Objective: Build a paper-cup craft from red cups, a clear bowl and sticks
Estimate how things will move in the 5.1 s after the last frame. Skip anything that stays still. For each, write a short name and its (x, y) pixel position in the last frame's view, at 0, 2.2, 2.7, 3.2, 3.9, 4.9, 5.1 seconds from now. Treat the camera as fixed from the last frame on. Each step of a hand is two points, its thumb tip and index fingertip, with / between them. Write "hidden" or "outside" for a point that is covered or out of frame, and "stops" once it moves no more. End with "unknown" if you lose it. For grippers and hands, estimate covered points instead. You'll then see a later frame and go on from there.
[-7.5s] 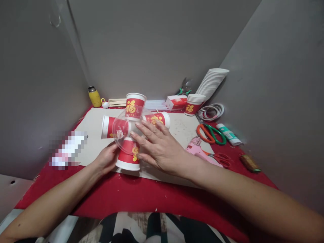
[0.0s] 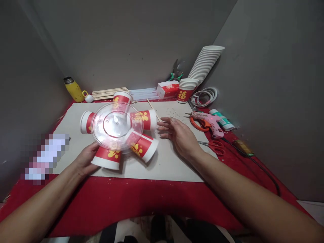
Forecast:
red paper-cup wheel with clear plastic bowl: (118, 128) hidden (134, 155) (124, 133) (117, 125) (146, 134) (149, 153)

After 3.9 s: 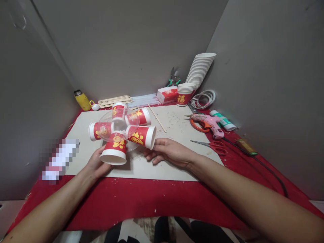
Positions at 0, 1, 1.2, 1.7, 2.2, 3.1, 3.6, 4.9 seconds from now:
red paper-cup wheel with clear plastic bowl: (120, 130) (145, 136) (148, 152) (151, 151) (153, 146) (148, 152) stops
left hand: (111, 144)/(117, 139) (117, 155)/(122, 149) (110, 143)/(113, 139) (131, 142)/(136, 132) (151, 138)/(157, 118) (133, 129)/(132, 117) (134, 131)/(136, 122) (133, 131)/(136, 125)
right hand: (148, 146)/(146, 148) (166, 135)/(163, 132) (170, 148)/(165, 144) (183, 131)/(178, 128) (165, 141)/(153, 130) (149, 146)/(139, 139) (147, 149)/(137, 141) (152, 167)/(139, 162)

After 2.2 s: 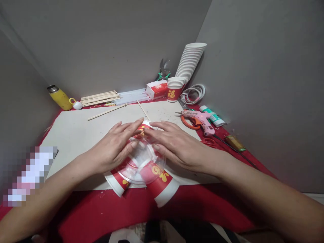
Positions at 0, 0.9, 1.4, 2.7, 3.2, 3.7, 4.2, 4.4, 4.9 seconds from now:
red paper-cup wheel with clear plastic bowl: (141, 155) (136, 160) (137, 161) (136, 162) (141, 157) (143, 156) (150, 159) (153, 158) (157, 160)
left hand: (138, 146)/(145, 121) (118, 133)/(118, 119) (120, 135)/(123, 124) (119, 135)/(123, 128) (118, 130)/(120, 124) (128, 150)/(132, 121) (173, 188)/(176, 149) (174, 190)/(180, 150) (171, 187)/(181, 146)
right hand: (155, 147)/(141, 133) (137, 154)/(126, 144) (136, 156)/(125, 146) (142, 179)/(127, 172) (179, 154)/(160, 139) (178, 147)/(168, 133) (180, 138)/(172, 131) (180, 138)/(174, 141) (179, 140)/(174, 142)

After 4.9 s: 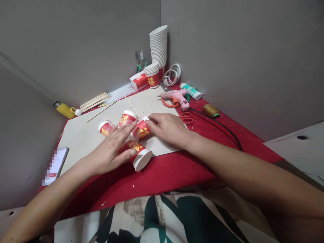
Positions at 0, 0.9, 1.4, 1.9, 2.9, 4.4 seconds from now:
red paper-cup wheel with clear plastic bowl: (125, 137) (124, 137) (118, 142) (120, 141) (119, 141) (120, 139)
left hand: (134, 152)/(137, 123) (136, 179)/(133, 147) (105, 170)/(98, 150) (114, 167)/(112, 148) (95, 145)/(98, 141) (113, 143)/(118, 140)
right hand: (148, 121)/(149, 123) (143, 130)/(140, 128) (141, 135)/(136, 132) (141, 135)/(136, 133) (143, 118)/(147, 123) (143, 114)/(146, 118)

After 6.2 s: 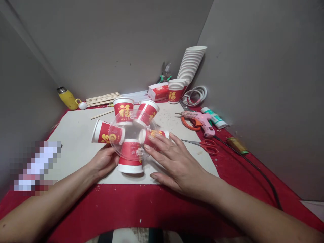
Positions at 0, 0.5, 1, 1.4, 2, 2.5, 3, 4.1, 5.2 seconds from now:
red paper-cup wheel with clear plastic bowl: (132, 135) (133, 137) (132, 136) (132, 136) (134, 141) (131, 143) (131, 151) stops
wooden stick: (103, 115) (103, 115) (103, 115) (103, 115) (103, 115) (103, 115) (103, 115) (102, 117) (120, 106)
wooden stick: (141, 110) (141, 110) (141, 110) (141, 110) (141, 110) (141, 110) (141, 110) (141, 110) (165, 82)
left hand: (125, 146)/(127, 135) (126, 148)/(129, 135) (125, 145)/(127, 135) (126, 146)/(129, 141) (126, 149)/(127, 146) (116, 151)/(119, 149) (90, 129)/(92, 131) (104, 117)/(105, 116) (136, 101)/(133, 99)
right hand: (155, 171)/(144, 148) (149, 170)/(141, 146) (154, 165)/(145, 145) (157, 161)/(151, 144) (161, 154)/(156, 139) (163, 153)/(157, 141) (166, 155)/(158, 143) (166, 149)/(158, 139) (179, 39)/(166, 69)

